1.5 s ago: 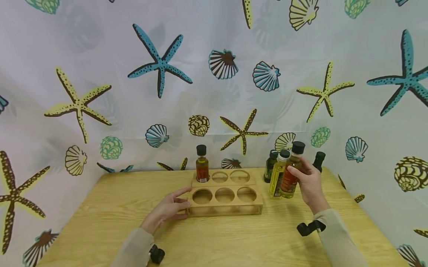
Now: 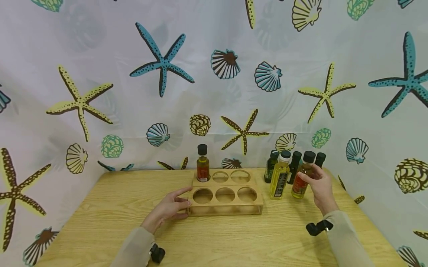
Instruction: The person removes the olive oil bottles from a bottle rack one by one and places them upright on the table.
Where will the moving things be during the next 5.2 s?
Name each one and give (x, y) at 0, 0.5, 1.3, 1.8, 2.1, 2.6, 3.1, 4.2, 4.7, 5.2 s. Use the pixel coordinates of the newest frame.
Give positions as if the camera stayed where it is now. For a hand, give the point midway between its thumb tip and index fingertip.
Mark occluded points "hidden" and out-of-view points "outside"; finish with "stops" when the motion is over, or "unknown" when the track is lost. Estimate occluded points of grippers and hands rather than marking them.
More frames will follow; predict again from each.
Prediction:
right hand: (282, 163) (282, 166) (282, 166) (282, 165) (282, 166) (283, 165) (286, 164) (288, 165) (277, 166) (267, 168)

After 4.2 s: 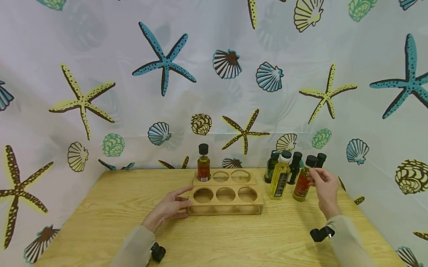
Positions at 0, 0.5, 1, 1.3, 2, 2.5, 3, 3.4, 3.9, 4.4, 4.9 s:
right hand: (289, 166) (277, 166) (268, 168) (262, 169) (244, 171) (232, 171) (221, 172) (215, 174) (206, 172) (202, 166) (200, 160)

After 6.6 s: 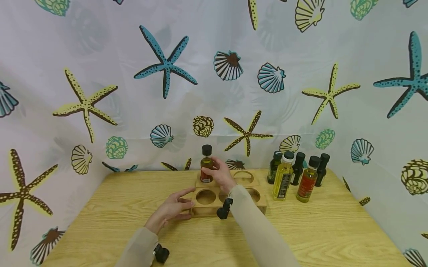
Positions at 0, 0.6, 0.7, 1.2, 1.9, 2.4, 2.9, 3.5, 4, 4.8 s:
olive oil bottle with red barcode label and black cap: (207, 167) (211, 159) (212, 158) (219, 161) (226, 163) (233, 164) (242, 163) (255, 165) (266, 166) (283, 168)
right hand: (195, 159) (200, 149) (202, 148) (209, 150) (215, 153) (221, 154) (230, 153) (240, 155) (251, 156) (265, 156)

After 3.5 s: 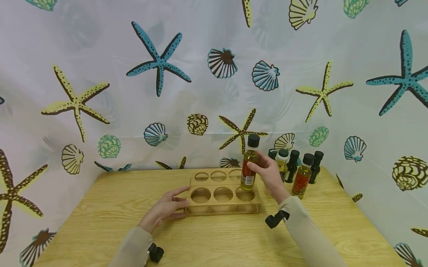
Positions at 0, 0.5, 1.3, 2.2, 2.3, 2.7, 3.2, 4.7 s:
olive oil bottle with red barcode label and black cap: (250, 163) (261, 165) (277, 166) (303, 168) (305, 168) (317, 165) (323, 167) (324, 173)
right hand: (235, 154) (245, 155) (260, 154) (282, 153) (284, 153) (294, 153) (300, 155) (304, 162)

